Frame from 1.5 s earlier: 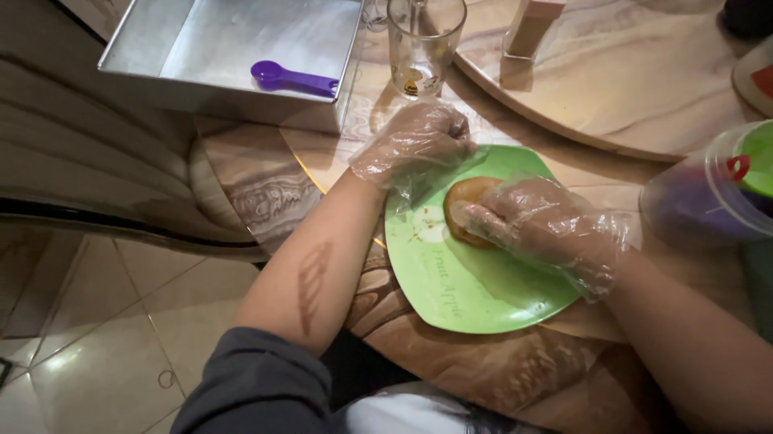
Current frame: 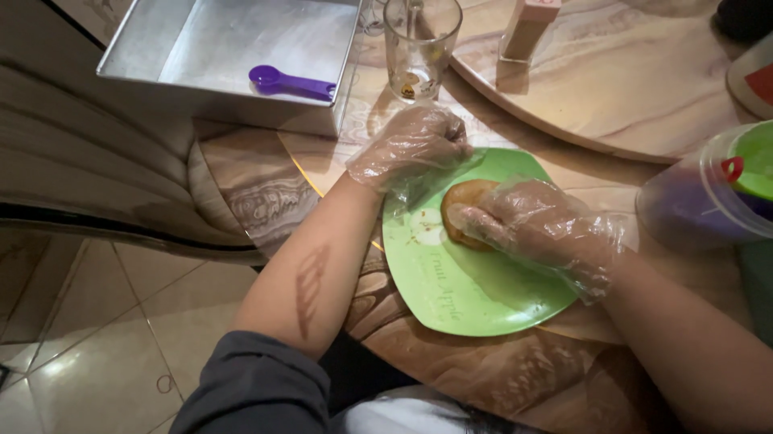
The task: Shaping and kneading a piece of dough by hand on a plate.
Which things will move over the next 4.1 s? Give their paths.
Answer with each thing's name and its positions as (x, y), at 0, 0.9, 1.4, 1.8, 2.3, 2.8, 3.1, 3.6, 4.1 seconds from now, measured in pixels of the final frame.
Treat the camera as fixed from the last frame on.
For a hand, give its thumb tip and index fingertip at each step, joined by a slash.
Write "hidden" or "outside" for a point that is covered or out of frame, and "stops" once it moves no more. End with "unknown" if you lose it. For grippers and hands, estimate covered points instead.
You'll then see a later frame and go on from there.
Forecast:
brown dough lump: (476, 215) (475, 215) (477, 212) (476, 212) (475, 217) (486, 216) (486, 216) (472, 220) (458, 229)
left hand: (469, 147)/(456, 152) (471, 149)/(458, 155) (472, 148)/(457, 156) (470, 147)/(458, 156) (471, 149)/(456, 160) (464, 147)/(455, 155) (464, 145)/(454, 153) (491, 121)/(459, 152) (482, 127)/(457, 153)
right hand: (469, 215)/(466, 211) (463, 215)/(470, 226) (468, 214)/(468, 217) (470, 214)/(476, 221) (467, 219)/(473, 224) (516, 152)/(525, 174) (499, 177)/(508, 186) (445, 191)/(467, 197) (432, 188)/(437, 197)

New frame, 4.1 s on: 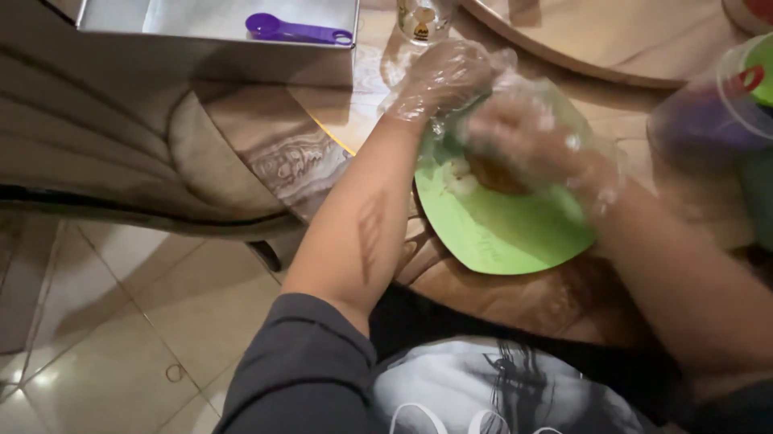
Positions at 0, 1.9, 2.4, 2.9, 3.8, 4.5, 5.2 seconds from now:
brown dough lump: (498, 166) (520, 160) (565, 143) (574, 137) (577, 172) (537, 108) (602, 111)
left hand: (506, 58)/(475, 92) (578, 148)/(557, 133) (590, 157)/(569, 134) (601, 158)/(574, 133) (610, 134)/(585, 137) (552, 13)/(544, 51) outside
right hand: (468, 123)/(469, 136) (637, 140)/(584, 143) unknown

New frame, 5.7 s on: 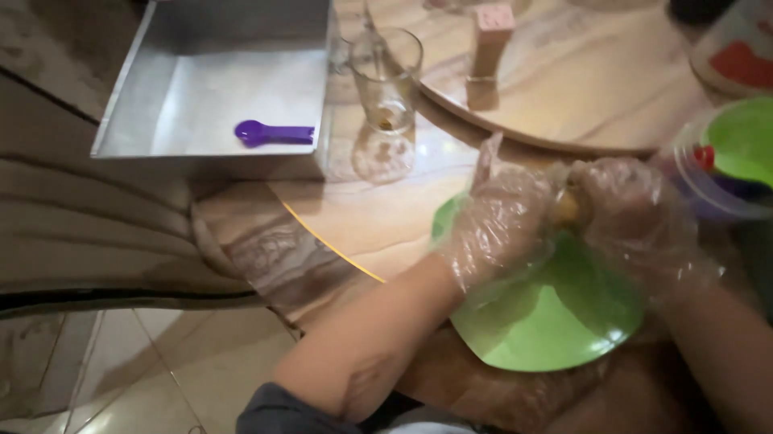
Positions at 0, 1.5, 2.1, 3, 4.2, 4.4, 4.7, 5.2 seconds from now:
brown dough lump: (566, 206) (559, 177) (528, 167) (515, 149) (624, 209) (642, 200) (553, 203) (547, 209)
left hand: (547, 227)/(555, 200) (578, 205)/(572, 177) (562, 190)/(549, 160) (546, 171)/(536, 159) (507, 177)/(633, 180) (488, 137)/(604, 158) (530, 167)/(613, 172) (579, 169)/(587, 163)
right hand: (579, 196)/(574, 179) (573, 218)/(594, 168) (558, 222)/(549, 190) (568, 208)/(579, 155) (603, 197)/(619, 204) (609, 191)/(625, 185) (533, 260)/(538, 195) (578, 231)/(601, 171)

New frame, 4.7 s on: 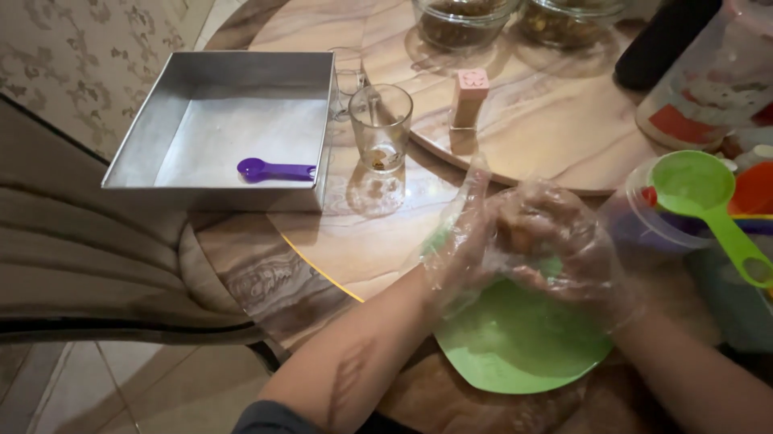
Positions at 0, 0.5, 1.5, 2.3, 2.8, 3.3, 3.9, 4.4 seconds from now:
brown dough lump: (522, 229) (517, 235) (482, 208) (513, 221) (550, 225) (566, 241) (549, 240) (538, 220)
left hand: (500, 198)/(567, 202) (541, 199)/(547, 196) (506, 197)/(502, 184) (487, 159)/(535, 172) (591, 249)/(559, 150) (613, 296)/(617, 190) (539, 211)/(537, 133) (520, 182)/(544, 201)
right hand: (508, 282)/(509, 223) (543, 253)/(558, 201) (509, 259)/(517, 202) (506, 232)/(516, 180) (508, 221)/(530, 174) (528, 220)/(547, 191) (526, 242)/(546, 233) (524, 244)/(541, 178)

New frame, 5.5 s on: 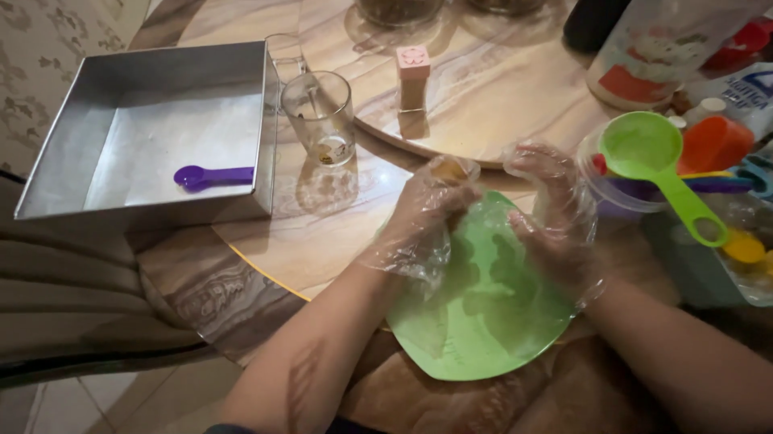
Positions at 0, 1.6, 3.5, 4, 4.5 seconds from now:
brown dough lump: (449, 178) (480, 214) (436, 193) (474, 215) (488, 214)
left hand: (478, 194)/(473, 177) (441, 162)/(507, 181) (459, 177)/(454, 195) (442, 184)/(430, 185) (412, 142)/(473, 163)
right hand: (501, 204)/(510, 163) (452, 222)/(468, 197) (469, 223)/(474, 183) (450, 227)/(453, 179) (480, 204)/(501, 189)

